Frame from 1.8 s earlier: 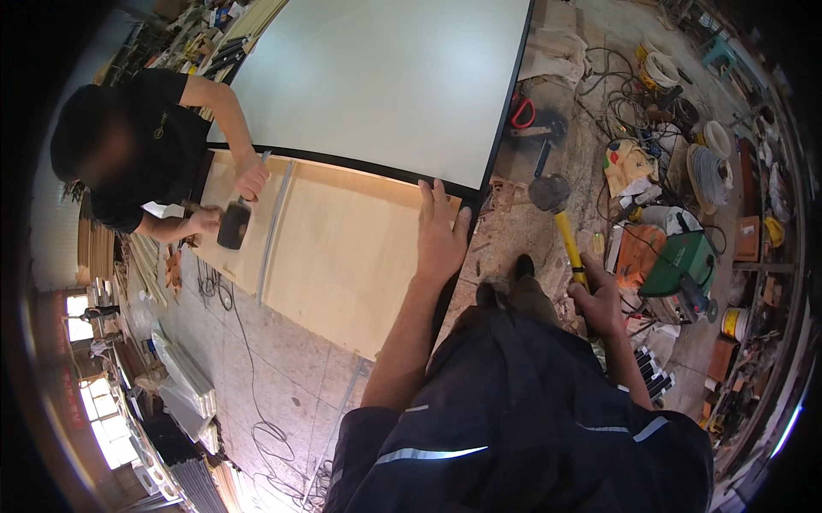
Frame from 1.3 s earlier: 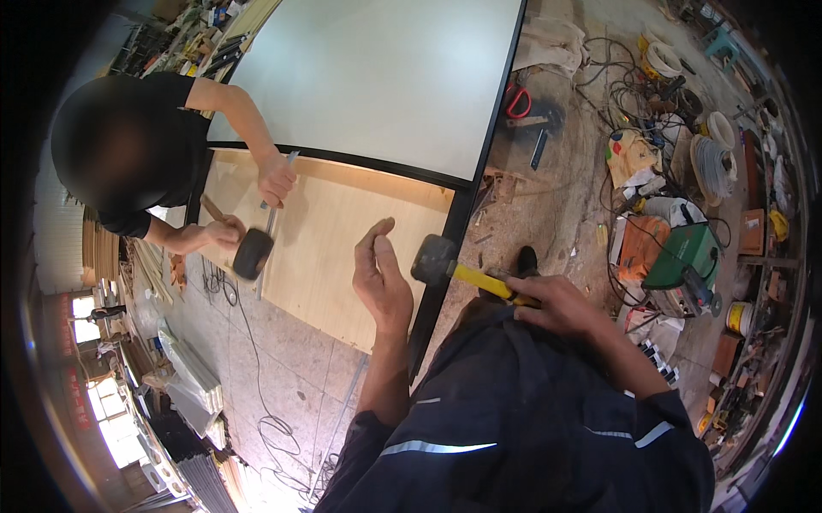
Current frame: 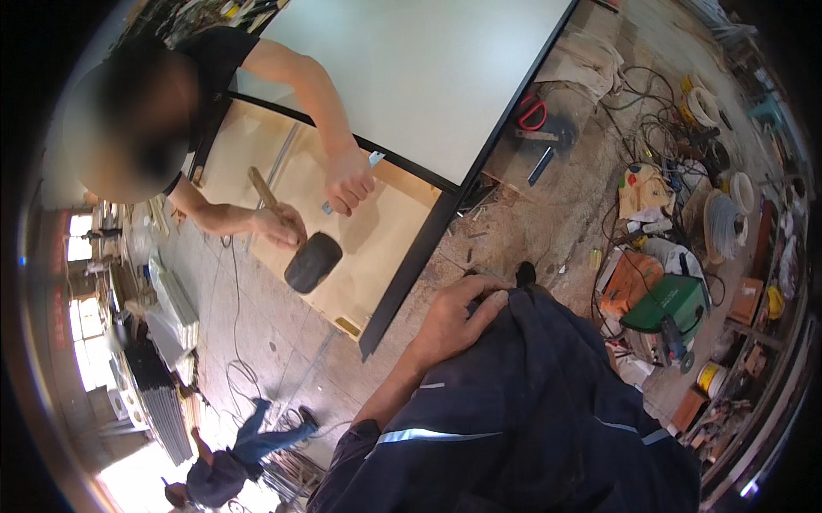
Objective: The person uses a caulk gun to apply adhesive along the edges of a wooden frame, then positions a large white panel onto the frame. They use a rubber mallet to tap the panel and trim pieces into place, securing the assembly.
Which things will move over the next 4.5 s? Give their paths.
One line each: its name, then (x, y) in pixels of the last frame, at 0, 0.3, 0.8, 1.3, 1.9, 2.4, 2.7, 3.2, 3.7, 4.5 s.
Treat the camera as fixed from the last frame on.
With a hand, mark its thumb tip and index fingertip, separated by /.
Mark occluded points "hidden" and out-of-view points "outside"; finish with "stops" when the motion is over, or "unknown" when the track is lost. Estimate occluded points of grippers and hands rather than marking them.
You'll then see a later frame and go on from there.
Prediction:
yellow-handled rubber mallet: hidden hidden (617, 266) (616, 269) (615, 273) (619, 244) (616, 240) (614, 243) (612, 247) (617, 280)
left hand: (499, 298)/(503, 284) (537, 299)/(535, 285) (559, 303)/(551, 286) (568, 299)/(559, 283) (556, 302)/(548, 286) (558, 301)/(550, 285) (555, 300)/(548, 285) (552, 296)/(546, 282) (551, 293)/(542, 277) (472, 201)/(434, 179)
right hand: (588, 342)/(593, 335) (609, 318)/(611, 313) (619, 284)/(620, 280) (620, 313)/(621, 310) (616, 292)/(616, 292) (621, 273)/(625, 261) (618, 272)/(621, 257) (616, 271)/(617, 260) (613, 275)/(616, 263) (615, 297)/(616, 292)

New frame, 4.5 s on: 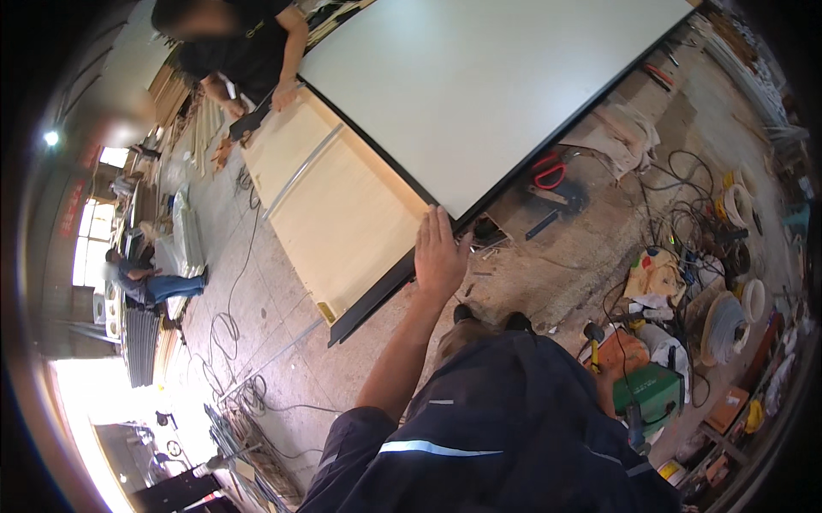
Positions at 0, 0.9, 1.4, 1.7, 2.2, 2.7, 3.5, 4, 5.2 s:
yellow-handled rubber mallet: (595, 354) (586, 327) (481, 267) (466, 256) (484, 243) (445, 209) (515, 143) (526, 100) (526, 100)
short dark flat strip: (542, 224) (542, 224) (542, 224) (542, 224) (542, 224) (542, 224) (542, 224) (540, 225) (276, 122)
left hand: (466, 240)/(438, 211) (401, 174)/(384, 156) (385, 148)/(371, 133) unknown
right hand: (587, 369)/(590, 364) (578, 347)/(580, 347) (508, 316)/(514, 285) (491, 307)/(495, 275) (502, 296)/(507, 265) (468, 256)/(473, 226) (521, 188)/(536, 167) (584, 198)/(580, 201) (610, 272)/(607, 270)

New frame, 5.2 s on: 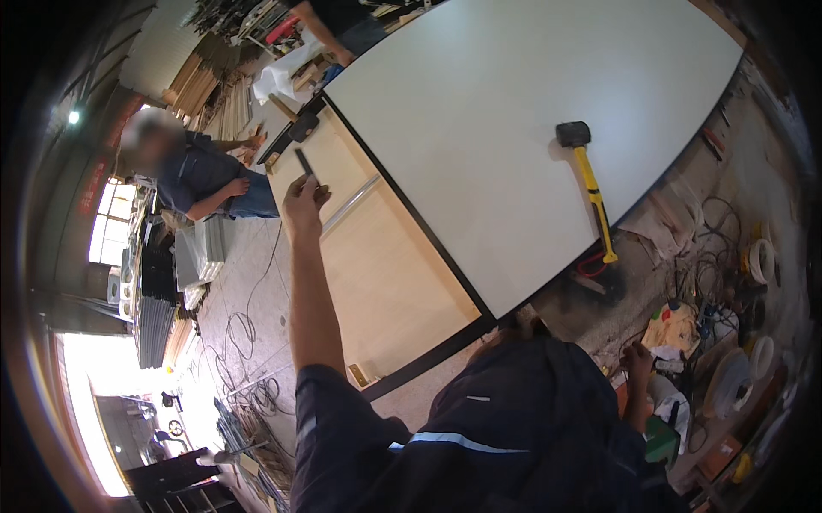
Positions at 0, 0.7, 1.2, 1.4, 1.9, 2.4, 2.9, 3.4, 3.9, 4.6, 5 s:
yellow-handled rubber mallet: (588, 182) (588, 182) (588, 182) (588, 182) (588, 182) (588, 182) (588, 182) (588, 182) (578, 179) (597, 171) (604, 162)
short dark flat strip: (306, 167) (292, 210) hidden hidden hidden hidden hidden hidden hidden hidden hidden
red-handled scissors: (591, 264) (591, 264) (591, 264) (591, 264) (591, 264) (591, 264) (582, 276) (591, 290) stops
left hand: (311, 182)/(313, 179) (288, 221)/(286, 218) (271, 216)/(276, 213) (306, 204)/(312, 201) (551, 362)/(558, 348) (570, 269)/(572, 246) (563, 287)/(562, 279) (638, 290)/(635, 279) (596, 201)/(571, 185) (604, 189)/(585, 175) (615, 176)/(593, 164)
right hand: (631, 347)/(629, 343) (608, 371)/(606, 368) (592, 370)/(594, 368) (583, 376)/(583, 374) (585, 396)/(589, 391) (610, 426)/(608, 424) (621, 430)/(617, 433) (620, 429)/(619, 430) (680, 371)/(678, 376) (693, 323)/(689, 326) (684, 364)/(680, 366)

